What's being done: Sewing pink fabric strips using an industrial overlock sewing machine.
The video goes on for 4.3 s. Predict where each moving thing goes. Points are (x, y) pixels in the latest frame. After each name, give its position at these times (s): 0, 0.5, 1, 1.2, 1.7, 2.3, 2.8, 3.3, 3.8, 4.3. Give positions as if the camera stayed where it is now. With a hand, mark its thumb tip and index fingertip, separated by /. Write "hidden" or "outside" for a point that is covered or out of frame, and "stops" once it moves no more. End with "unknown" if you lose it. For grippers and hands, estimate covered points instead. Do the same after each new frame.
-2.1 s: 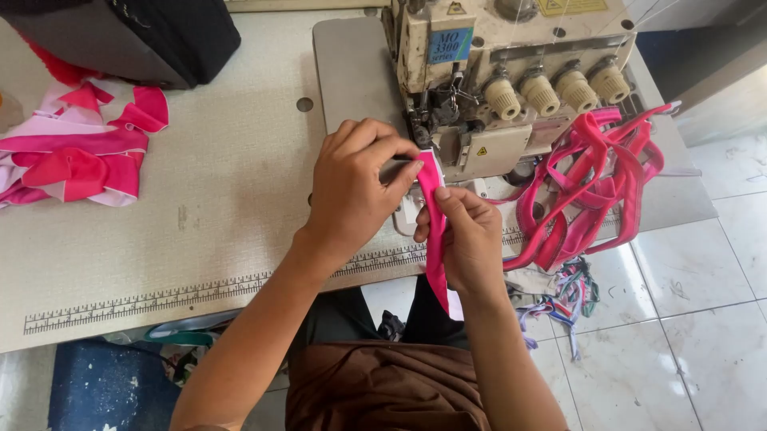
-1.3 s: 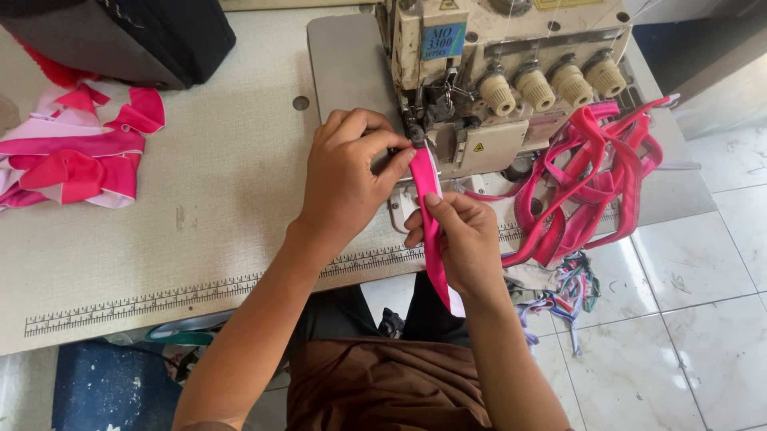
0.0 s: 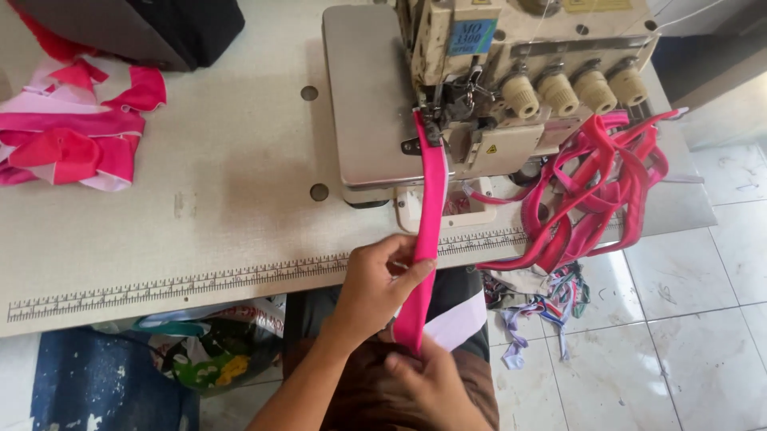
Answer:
pink fabric strip: (425, 245) (430, 250) (445, 245) (444, 237) (446, 238) (444, 225) (442, 209) (441, 209) (451, 211) (448, 203)
left hand: (433, 262)/(432, 251) (432, 287)/(454, 295) (425, 274)/(428, 282) (434, 209)/(435, 236) (440, 212)/(437, 229) (416, 233)/(424, 235) (451, 252)/(448, 249) (455, 253)/(450, 261) (434, 214)/(439, 226) (450, 195)/(445, 221)
right hand: (388, 358)/(382, 333) (460, 267)/(438, 248) (441, 259)/(436, 275) (439, 262)/(443, 287) (443, 266)/(444, 289) (444, 239)/(438, 257) (439, 185)/(433, 205) (431, 217)/(427, 220) (452, 225)/(447, 236) (453, 227)/(447, 240)

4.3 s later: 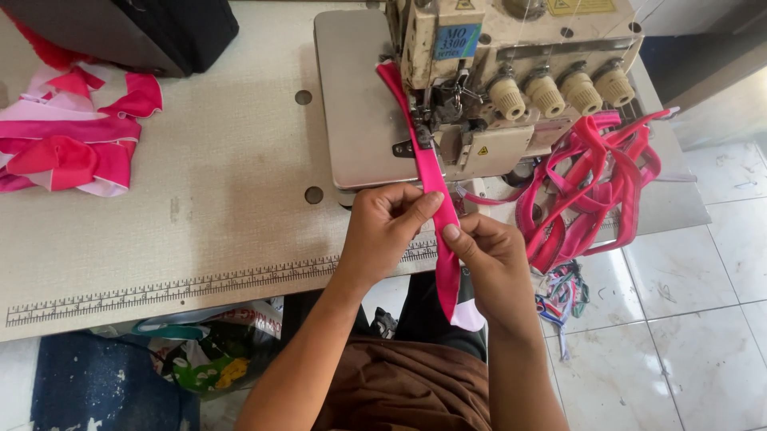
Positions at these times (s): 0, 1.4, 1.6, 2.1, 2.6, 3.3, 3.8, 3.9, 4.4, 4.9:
pink fabric strip: (440, 204) (430, 177) (430, 178) (433, 179) (431, 171) (430, 164) stops
left hand: (441, 195)/(437, 221) (446, 237)/(442, 246) (445, 239)/(446, 253) (433, 239)/(438, 253) (435, 232)/(438, 239) (448, 233)/(445, 255) (451, 245)/(447, 252) (452, 243)/(447, 251) (450, 242)/(444, 247) (438, 249)/(446, 261)
right hand: (446, 227)/(440, 240) (428, 208)/(423, 213) (431, 222)/(427, 229) (438, 226)/(434, 235) (441, 198)/(438, 209) (429, 217)/(426, 218) (438, 219)/(435, 230) (433, 215)/(432, 227) (434, 182)/(428, 200) (432, 228)/(432, 241)

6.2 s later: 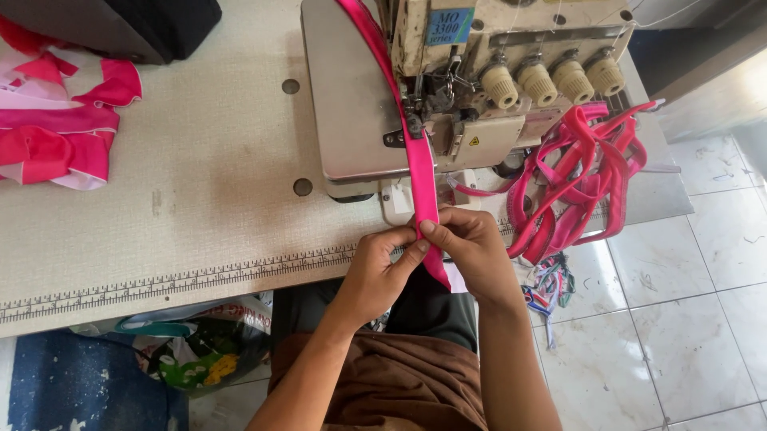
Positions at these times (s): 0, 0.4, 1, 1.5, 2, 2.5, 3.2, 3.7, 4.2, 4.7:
left hand: (431, 239)/(434, 260) (427, 237)/(435, 261) (438, 258)/(439, 269) (439, 257)/(437, 268) (422, 242)/(417, 236) (419, 243)/(423, 286) (430, 268)/(444, 273) (431, 230)/(439, 258) (422, 257)/(438, 275) (422, 256)/(428, 278)
right hand: (418, 219)/(418, 235) (416, 224)/(419, 233) (423, 211)/(420, 219) (423, 175)/(414, 186) (432, 194)/(417, 202) (413, 240)/(410, 248) (435, 219)/(429, 231) (431, 174)/(422, 186) (423, 238)/(417, 247) (419, 248)/(424, 251)

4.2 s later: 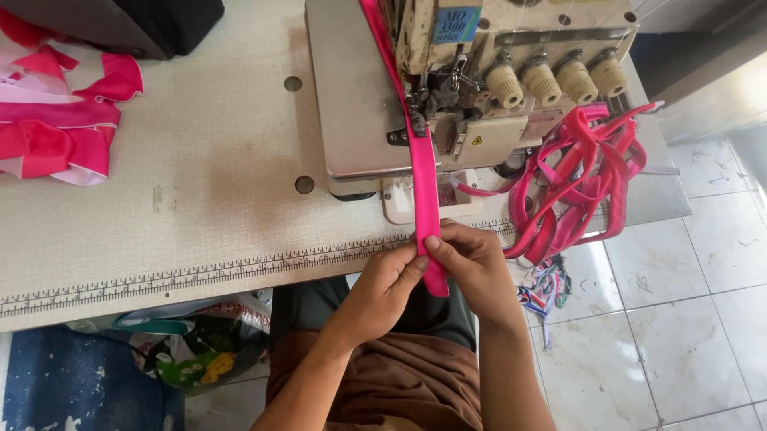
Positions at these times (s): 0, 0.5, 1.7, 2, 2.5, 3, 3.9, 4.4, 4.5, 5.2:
left hand: (424, 255)/(439, 273) (424, 254)/(430, 276) (435, 235)/(426, 227) (429, 237)/(429, 239) (426, 240)/(423, 238) (432, 224)/(432, 234) (432, 207)/(430, 213) (429, 207)/(432, 220) (424, 206)/(429, 221) (428, 200)/(430, 215)
right hand: (425, 236)/(419, 245) (420, 246)/(426, 250) (423, 176)/(420, 191) (412, 210)/(412, 218) (418, 248)/(423, 255) (416, 251)/(429, 259) (431, 215)/(431, 230) (424, 228)/(419, 233) (432, 222)/(420, 232) (418, 236)/(421, 242)

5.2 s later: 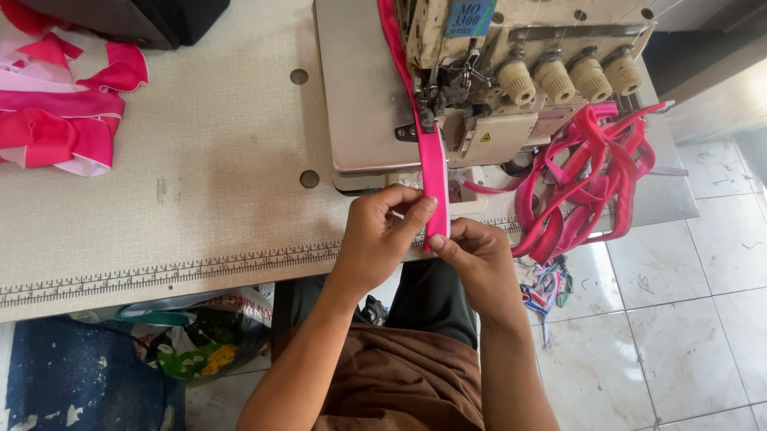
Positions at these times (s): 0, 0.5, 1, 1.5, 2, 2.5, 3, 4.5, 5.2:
pink fabric strip: (427, 136) (427, 137) (426, 134) (414, 99) (411, 86) (409, 87) (406, 81) (228, 94) (474, 399)
left hand: (436, 200)/(438, 215) (452, 189)/(443, 208) (407, 205)/(414, 209) (369, 150)/(378, 156) (425, 157)/(427, 152) (420, 163)/(419, 161) (421, 160)/(415, 153) (176, 77)/(182, 125) (470, 427)/(487, 412)
right hand: (425, 236)/(427, 242) (441, 237)/(437, 251) (435, 222)/(433, 240) (432, 168)/(427, 189) (441, 164)/(438, 187) (433, 162)/(432, 185) (436, 144)/(438, 184) (408, 208)/(395, 208) (518, 194)/(506, 203)

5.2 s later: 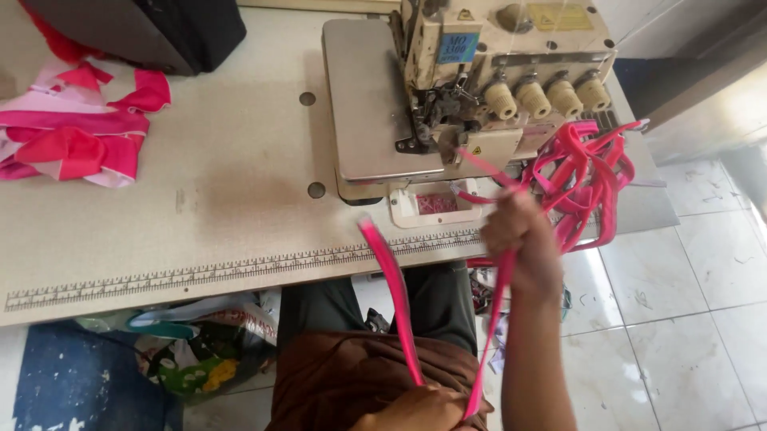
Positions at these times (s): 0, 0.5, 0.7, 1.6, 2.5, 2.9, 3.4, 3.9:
pink fabric strip: (477, 389) (495, 278) (488, 242) (491, 256) (608, 196) stops
coral pink fabric strip: (62, 152) (62, 152) (62, 152) (62, 152) (77, 159) (8, 142) (361, 240) (429, 263)
pile of pink and white fabric strips: (79, 123) (79, 123) (79, 123) (79, 123) (79, 123) (44, 194) (115, 207) (115, 207)
left hand: (474, 423)/(490, 409) (367, 344)/(368, 344) (285, 283)/(293, 277) (357, 258)/(362, 256) (78, 172)/(66, 159) outside (349, 256)/(334, 212) (269, 202)/(290, 199)
right hand: (513, 198)/(503, 205) (663, 175)/(659, 196) (718, 189)/(720, 200) unknown

